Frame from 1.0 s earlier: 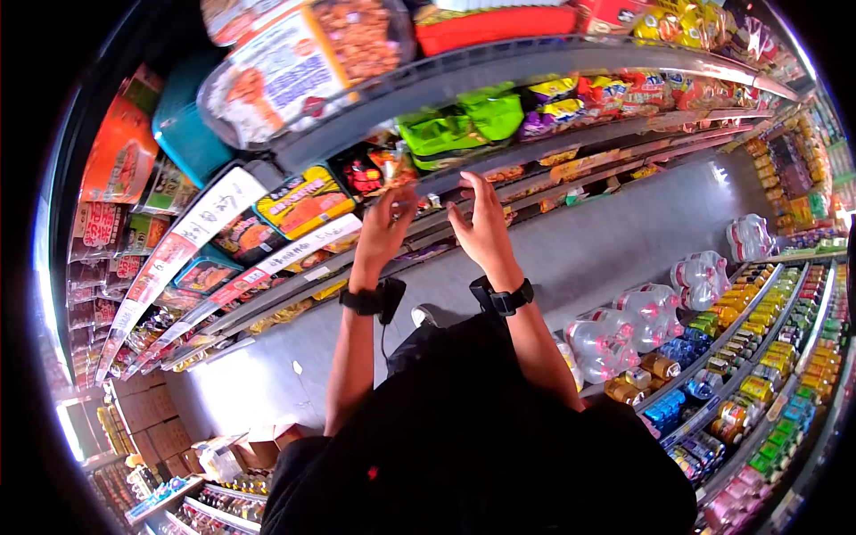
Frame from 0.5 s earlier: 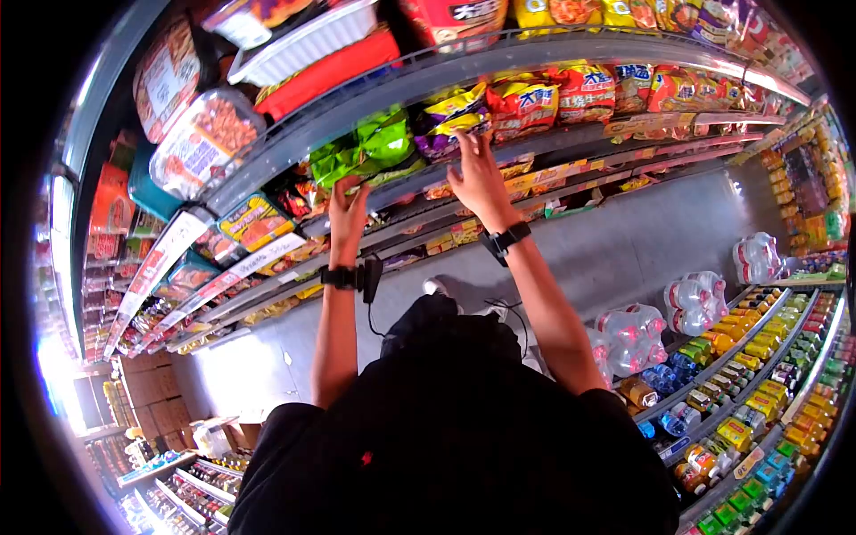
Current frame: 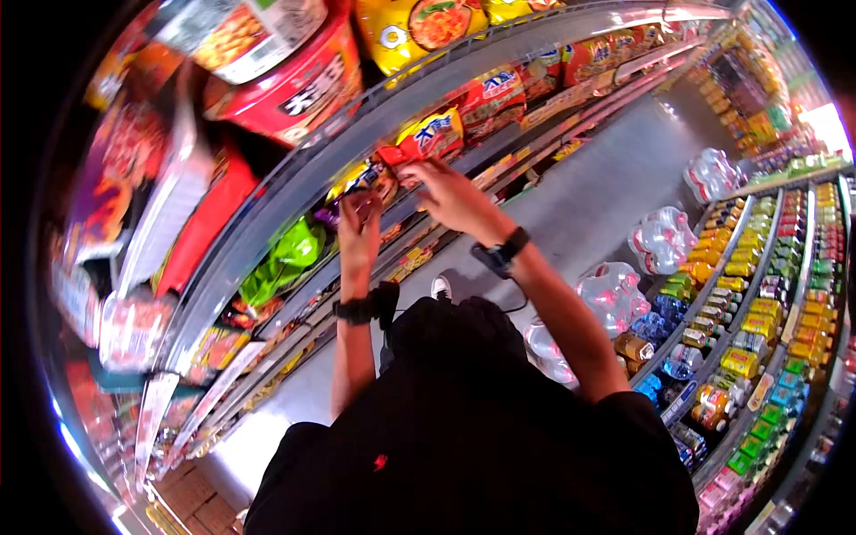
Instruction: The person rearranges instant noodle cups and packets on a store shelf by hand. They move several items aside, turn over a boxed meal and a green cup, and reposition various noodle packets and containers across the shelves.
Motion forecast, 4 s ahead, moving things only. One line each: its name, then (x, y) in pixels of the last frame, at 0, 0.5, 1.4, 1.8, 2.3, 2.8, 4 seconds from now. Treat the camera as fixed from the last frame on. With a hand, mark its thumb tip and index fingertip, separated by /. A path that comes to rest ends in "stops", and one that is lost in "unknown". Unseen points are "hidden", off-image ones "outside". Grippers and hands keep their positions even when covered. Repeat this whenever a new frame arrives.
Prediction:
left hand: (374, 200)/(369, 195) (449, 151)/(445, 145) (585, 71)/(577, 65) (592, 77)/(584, 66) (625, 60)/(621, 53) (650, 59)/(645, 55) (687, 39)/(685, 34)
right hand: (420, 194)/(403, 170) (501, 113)/(515, 93) (589, 83)/(597, 65) (587, 70)/(586, 50) (624, 59)/(617, 46) (645, 45)/(642, 34) (690, 32)/(692, 26)

